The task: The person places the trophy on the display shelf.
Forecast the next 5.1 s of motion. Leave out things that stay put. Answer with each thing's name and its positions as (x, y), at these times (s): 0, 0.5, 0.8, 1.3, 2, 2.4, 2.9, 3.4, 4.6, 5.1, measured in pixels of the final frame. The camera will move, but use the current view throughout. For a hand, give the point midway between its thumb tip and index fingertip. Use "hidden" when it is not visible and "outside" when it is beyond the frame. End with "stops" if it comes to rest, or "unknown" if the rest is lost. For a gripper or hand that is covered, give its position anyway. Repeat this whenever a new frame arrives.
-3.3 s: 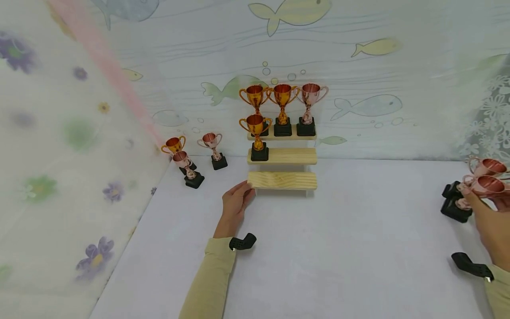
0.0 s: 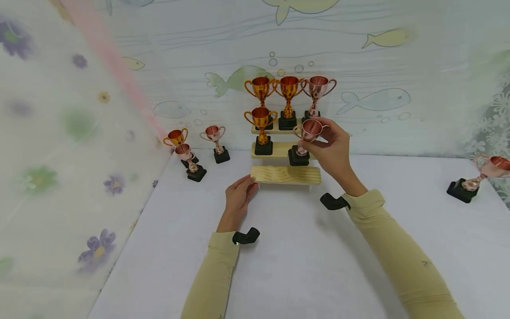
small rose-gold trophy: (305, 142) (293, 134) (290, 133) stops
small rose-gold trophy: (479, 179) (479, 179) (479, 179) (479, 179) (479, 179) (479, 179) (479, 179) (480, 180) (461, 180) (432, 177)
right hand: (303, 132) (288, 122) (284, 119) (283, 119) (310, 137) (380, 149) (482, 175) (492, 172) (462, 166) (431, 167)

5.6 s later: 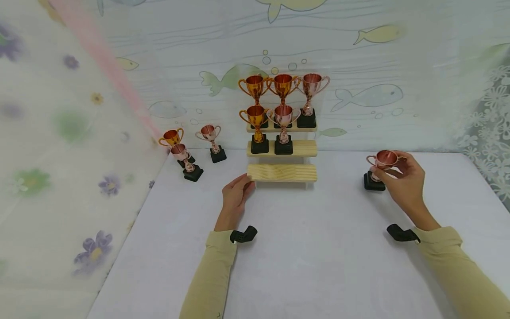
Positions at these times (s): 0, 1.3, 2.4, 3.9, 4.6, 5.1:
small rose-gold trophy: (380, 170) (310, 129) stops
left hand: (246, 175) (246, 175) (247, 176) (171, 155) (176, 153) (178, 157)
right hand: (377, 161) (306, 118) (316, 125) (312, 176) stops

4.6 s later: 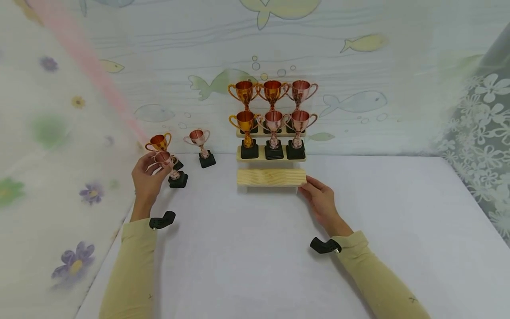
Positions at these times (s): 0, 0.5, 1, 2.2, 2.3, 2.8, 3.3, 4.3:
small rose-gold trophy: (171, 169) (172, 172) (191, 182) (277, 170) (281, 169) (294, 164) stops
left hand: (163, 158) (165, 162) (185, 171) (277, 158) (281, 158) (295, 153) (296, 151) (261, 167)

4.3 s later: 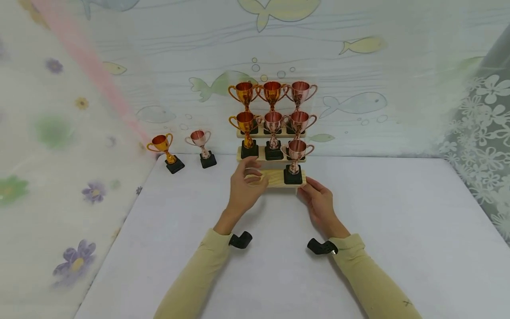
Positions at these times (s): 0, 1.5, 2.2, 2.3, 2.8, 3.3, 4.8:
small rose-gold trophy: (203, 149) (203, 149) (203, 149) (204, 150) (206, 156) (218, 168) (270, 164)
left hand: (261, 167) (189, 143) (197, 139) (198, 140) (200, 147) (213, 159) (266, 154)

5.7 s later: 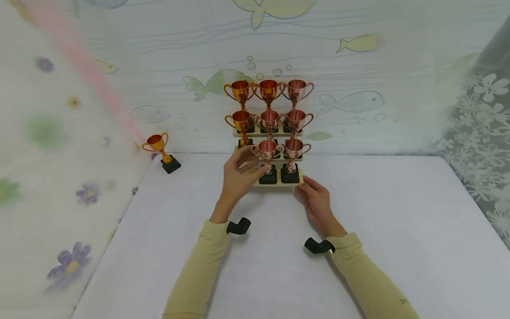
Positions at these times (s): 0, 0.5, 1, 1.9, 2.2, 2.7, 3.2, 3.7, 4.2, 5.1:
small gold trophy: (163, 153) (163, 153) (163, 153) (163, 153) (163, 154) (164, 154) (161, 155) (165, 154) (193, 159) (239, 165)
left hand: (259, 157) (222, 176) (164, 169) (152, 147) (159, 146) (161, 144) (157, 143) (160, 141) (187, 148) (235, 156)

